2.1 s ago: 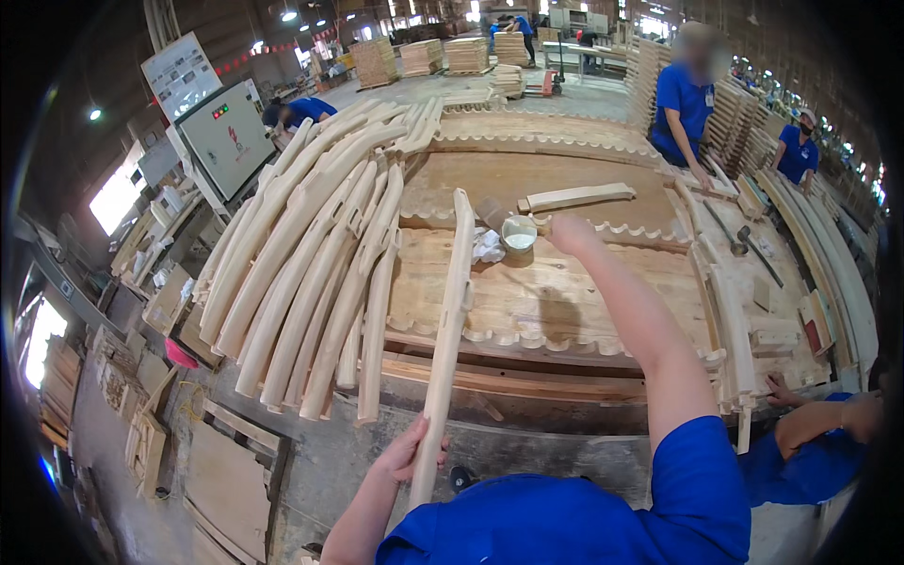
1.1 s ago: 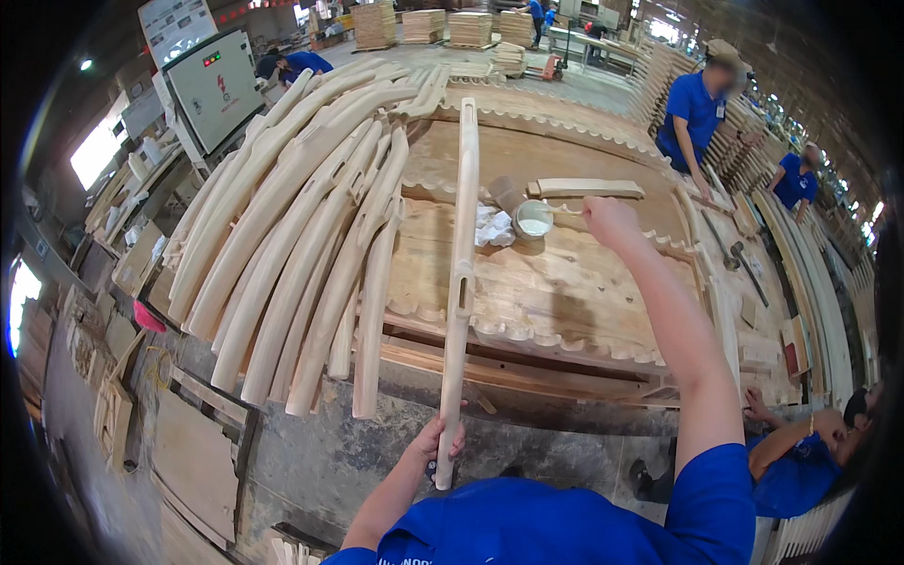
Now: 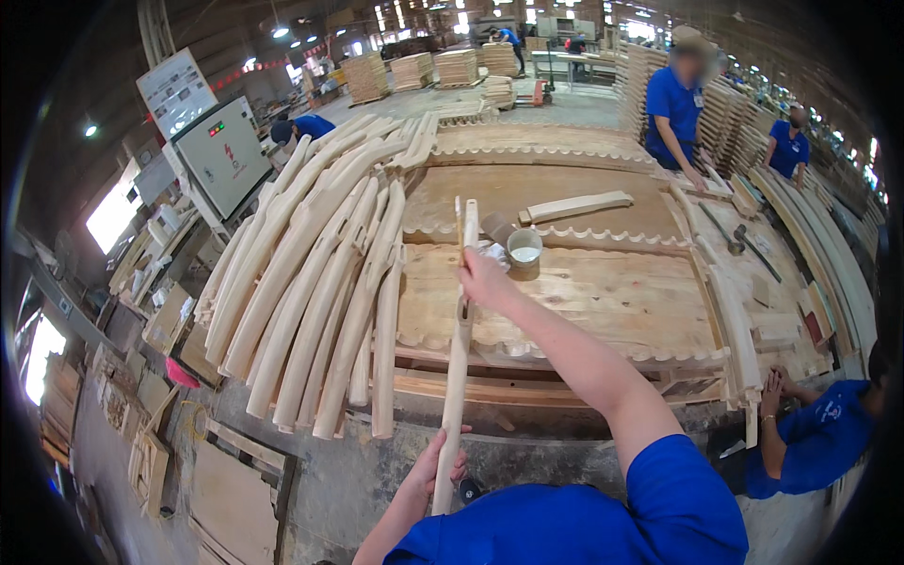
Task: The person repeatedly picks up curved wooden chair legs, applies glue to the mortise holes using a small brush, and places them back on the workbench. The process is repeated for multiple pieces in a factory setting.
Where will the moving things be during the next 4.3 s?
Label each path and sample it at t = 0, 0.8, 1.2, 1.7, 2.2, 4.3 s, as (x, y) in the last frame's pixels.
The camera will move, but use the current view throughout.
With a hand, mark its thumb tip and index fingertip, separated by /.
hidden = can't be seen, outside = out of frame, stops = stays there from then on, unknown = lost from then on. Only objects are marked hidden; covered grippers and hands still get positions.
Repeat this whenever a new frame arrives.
long curved wooden chair leg: (460, 339) (444, 343) (408, 328) (474, 328) (476, 337) (469, 325)
thin wooden glue brush: (459, 234) (487, 226) (530, 212) (550, 234) (541, 237) (491, 292)
left hand: (438, 428)/(469, 429) (448, 441)/(444, 425) (409, 452)/(381, 410) (449, 411)/(451, 382) (475, 414)/(468, 390) (483, 406)/(494, 397)
right hand: (459, 267)/(466, 267) (475, 237)/(478, 239) (519, 219)/(522, 227) (573, 236)/(572, 234) (563, 225)/(562, 223) (515, 306)/(509, 315)

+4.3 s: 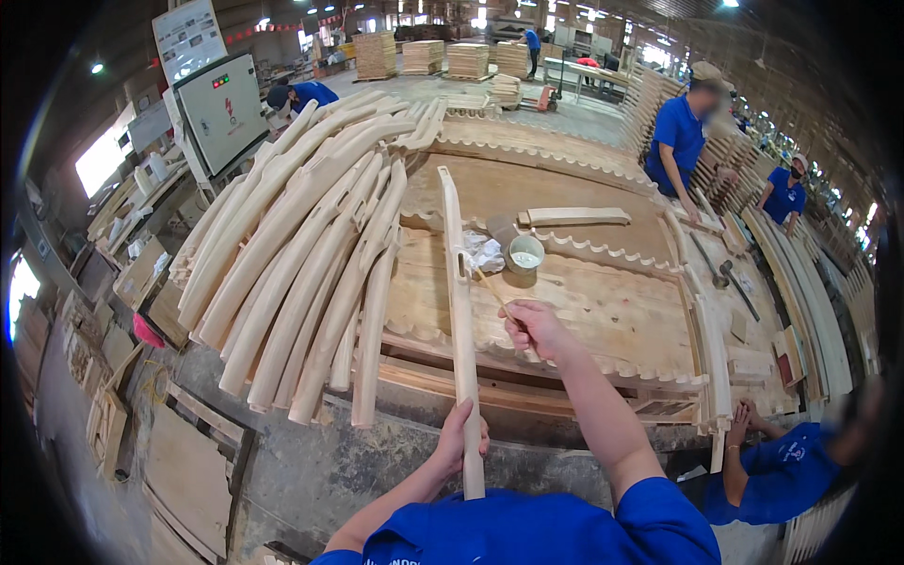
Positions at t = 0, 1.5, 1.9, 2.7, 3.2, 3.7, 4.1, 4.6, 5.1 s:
thin wooden glue brush: (490, 288) (488, 280) (488, 265) (487, 259) (487, 274) (490, 271) (491, 268) (487, 257) (477, 258)
right hand: (513, 306)/(505, 314) (507, 290)/(511, 294) (511, 276)/(517, 275) (511, 268)/(515, 267) (513, 279)/(518, 278) (519, 277)/(525, 276) (514, 274)/(520, 274) (513, 263)/(519, 263) (508, 263)/(514, 263)

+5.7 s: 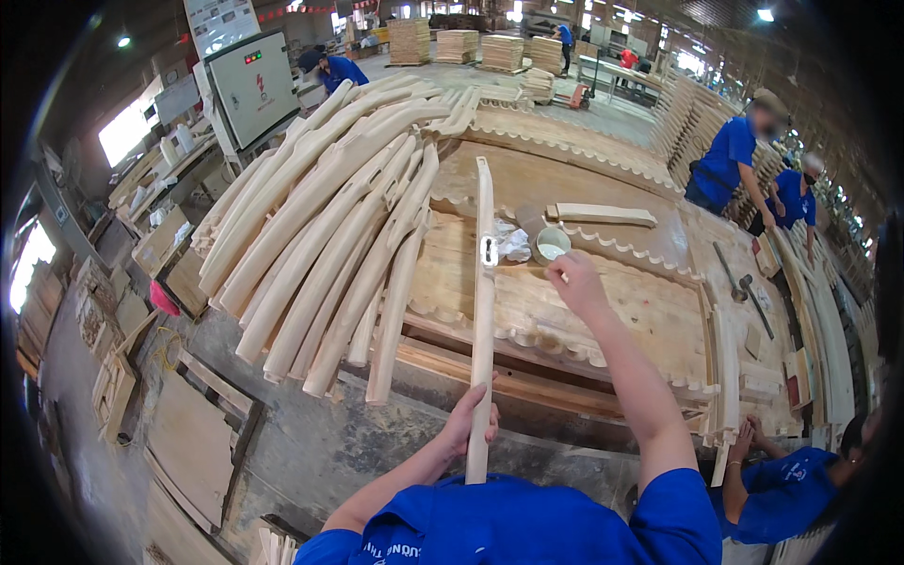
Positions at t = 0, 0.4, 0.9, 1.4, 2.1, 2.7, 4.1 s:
long curved wooden chair leg: (484, 311) (483, 309) (484, 308) (473, 308) (491, 290) (714, 350) (597, 313)
thin wooden glue brush: (557, 271) (520, 207) (519, 208) (511, 205) (568, 211) (757, 477) (590, 286)
left hand: (481, 384)/(495, 377) (489, 387)/(492, 392) (492, 386)/(496, 389) (483, 385)/(487, 386) (492, 391)/(492, 374) (707, 400)/(701, 407) (173, 284)/(175, 280)
right hand: (551, 270)/(556, 270) (513, 223)/(514, 222) (513, 218)/(515, 216) (504, 215)/(505, 213) (600, 240)/(604, 244) (740, 497)/(734, 499) (594, 326)/(592, 325)

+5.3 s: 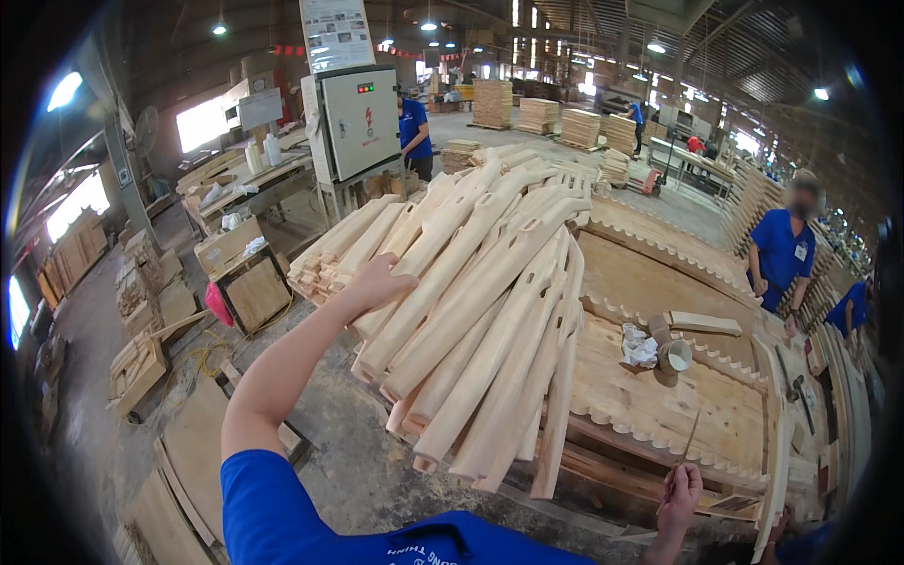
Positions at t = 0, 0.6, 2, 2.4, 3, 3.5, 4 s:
thin wooden glue brush: (691, 435) (680, 432) (681, 457) (682, 467) (691, 356) (679, 360) (680, 362)
short curved wooden leg with end mortise: hidden hidden (397, 227) (398, 223) (454, 302) (617, 413) (624, 427)
long curved wooden chair leg: (431, 237) (486, 255) stops
left hand: (413, 282)/(399, 268) (445, 289)/(427, 266) (380, 266)/(364, 250) (365, 265)/(354, 246) (432, 420)/(418, 363) (602, 497)/(592, 462) (620, 497)/(605, 468)
right hand: (683, 467)/(679, 472) (671, 460)/(667, 463) (671, 486)/(667, 490) (681, 472)/(676, 479) (713, 349)/(711, 347) (696, 362)/(694, 364) (692, 372)/(691, 373)

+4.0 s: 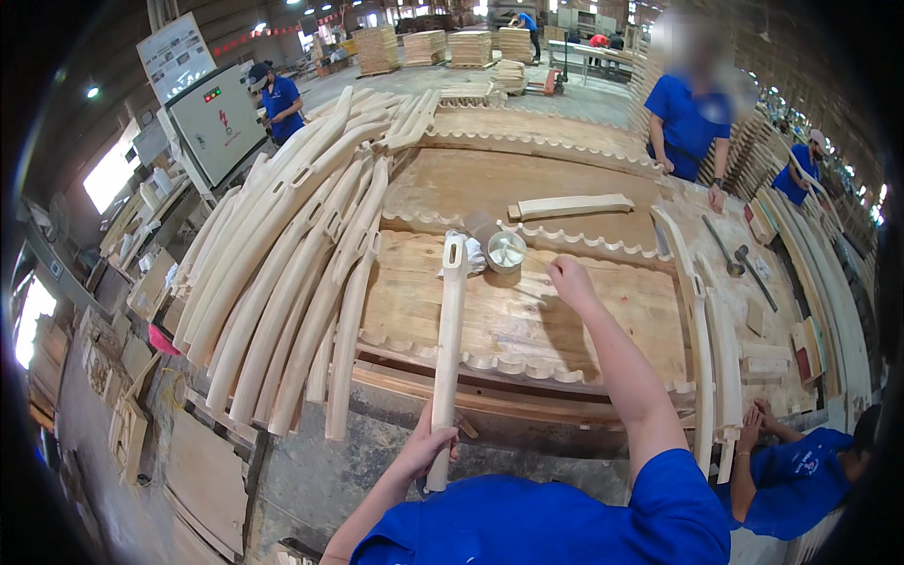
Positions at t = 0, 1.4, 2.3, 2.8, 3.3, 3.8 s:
thin wooden glue brush: (530, 260) (506, 243) (493, 247) (498, 271) (498, 263) (491, 260)
right hand: (549, 269)/(551, 269) (538, 251)/(536, 257) (522, 256)/(527, 253) (525, 275)/(529, 272) (528, 271)/(533, 270) (518, 268)/(522, 266)

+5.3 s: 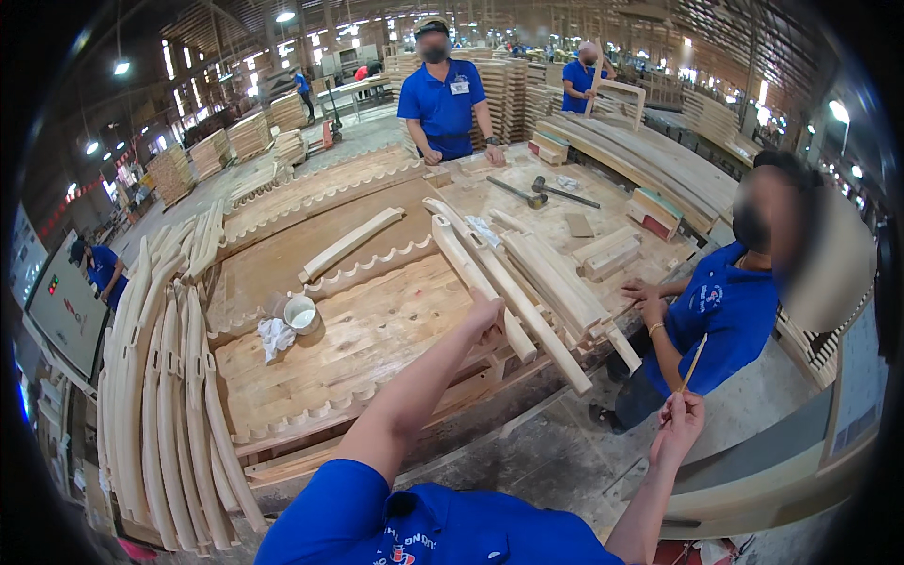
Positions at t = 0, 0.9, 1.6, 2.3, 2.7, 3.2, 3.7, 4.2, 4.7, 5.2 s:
thin wooden glue brush: (694, 364) (402, 348) (332, 415) (310, 341) (303, 313) (320, 311) (317, 309) (321, 303) (281, 304) (282, 325)
short curved wooden leg with end mortise: hidden (91, 435) (112, 422) (76, 401) (84, 420) (284, 417) (305, 420) stops
left hand: (498, 304)/(481, 300) (89, 445)/(86, 441) (130, 441)/(126, 446) (89, 441)/(94, 441) (97, 463)/(112, 461) (327, 488)/(325, 467) (346, 478)/(343, 460) (346, 475)/(345, 458) (338, 474)/(343, 463) (337, 474)/(344, 463)
right hand: (679, 393)/(681, 395) (429, 372)/(427, 374) (356, 450)/(356, 448) (327, 314)/(332, 311) (306, 290)/(308, 287) (338, 307)/(342, 303) (338, 308)/(340, 306) (340, 302)/(343, 300) (306, 301)/(311, 302) (301, 316)/(310, 321)

